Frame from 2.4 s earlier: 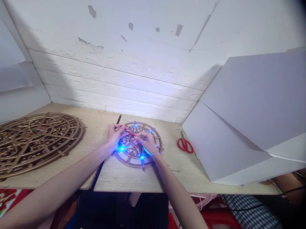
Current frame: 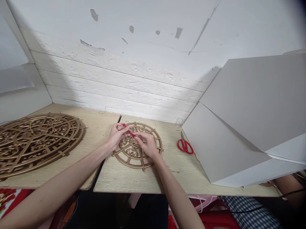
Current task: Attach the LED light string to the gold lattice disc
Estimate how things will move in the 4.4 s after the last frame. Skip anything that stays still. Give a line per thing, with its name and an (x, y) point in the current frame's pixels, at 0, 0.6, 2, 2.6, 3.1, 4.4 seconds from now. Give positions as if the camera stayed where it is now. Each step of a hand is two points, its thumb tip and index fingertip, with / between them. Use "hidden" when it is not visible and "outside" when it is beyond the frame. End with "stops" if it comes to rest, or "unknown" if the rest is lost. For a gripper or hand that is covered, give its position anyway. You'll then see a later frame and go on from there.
thin LED light string wire: (135, 136) (134, 137) (134, 137) (135, 134) (136, 136) (148, 131)
right hand: (136, 137)/(132, 134) (135, 138)/(131, 135) (135, 139)/(131, 136) (136, 135)/(137, 135) (136, 135)/(137, 137) (148, 129)/(151, 132)

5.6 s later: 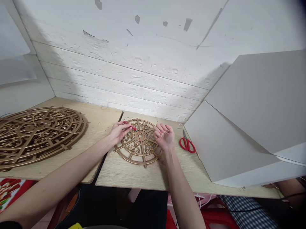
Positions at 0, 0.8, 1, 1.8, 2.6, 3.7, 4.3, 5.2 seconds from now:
thin LED light string wire: (153, 129) (142, 129) (138, 132) stops
right hand: (164, 124)/(166, 131) (144, 130)/(143, 129) (140, 132)/(139, 132) stops

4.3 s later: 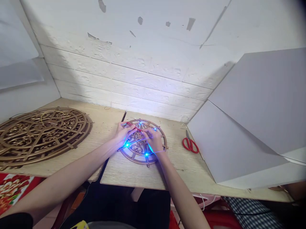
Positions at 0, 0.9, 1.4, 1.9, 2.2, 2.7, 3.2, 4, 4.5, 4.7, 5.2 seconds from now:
thin LED light string wire: (141, 130) (141, 131) (159, 125) (156, 125) (140, 131) (140, 130) (140, 131) (141, 131) stops
left hand: (134, 126)/(128, 122) (134, 126)/(130, 123) (132, 123)/(126, 119) (135, 126)/(131, 121) (134, 124)/(133, 121) (135, 124)/(133, 121) (136, 125)/(135, 122) (136, 125)/(134, 122) (137, 126)/(134, 122) (138, 126)/(134, 122) (138, 126)/(132, 121)
right hand: (143, 132)/(140, 132) (143, 132)/(141, 132) (158, 126)/(156, 128) (157, 125)/(155, 125) (142, 132)/(140, 133) (142, 132)/(139, 132) (141, 132)/(139, 132) (142, 132)/(142, 132) (143, 134)/(143, 135) stops

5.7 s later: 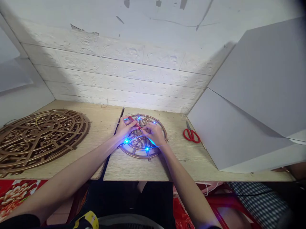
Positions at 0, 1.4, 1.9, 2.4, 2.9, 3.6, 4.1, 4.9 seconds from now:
red battery stick: (136, 123) (134, 121) (131, 115) (132, 115) (130, 115) (139, 122) (141, 126) (138, 132)
thin LED light string wire: (141, 128) (143, 125) (148, 116) (153, 120) (154, 120) (143, 123) stops
left hand: (137, 121)/(130, 117) (136, 119)/(129, 114) (133, 117)/(132, 108) (133, 118)/(130, 108) (129, 116)/(129, 109) (141, 125)/(143, 119) (144, 128)/(144, 125) (143, 129)/(146, 123)
right hand: (142, 130)/(142, 131) (144, 126)/(143, 127) (150, 121)/(153, 113) (155, 119)/(155, 118) (155, 121)/(155, 120) (145, 125)/(144, 124) stops

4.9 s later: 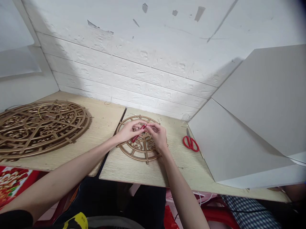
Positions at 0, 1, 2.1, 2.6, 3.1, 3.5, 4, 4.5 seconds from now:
thin LED light string wire: (145, 125) (137, 137) (136, 137) (136, 135) (137, 136) stops
left hand: (144, 130)/(148, 125) (140, 122)/(137, 119) (137, 120)/(134, 118) stops
right hand: (146, 127)/(146, 125) (138, 139)/(138, 139) (136, 139)/(137, 140) (137, 136)/(138, 138) stops

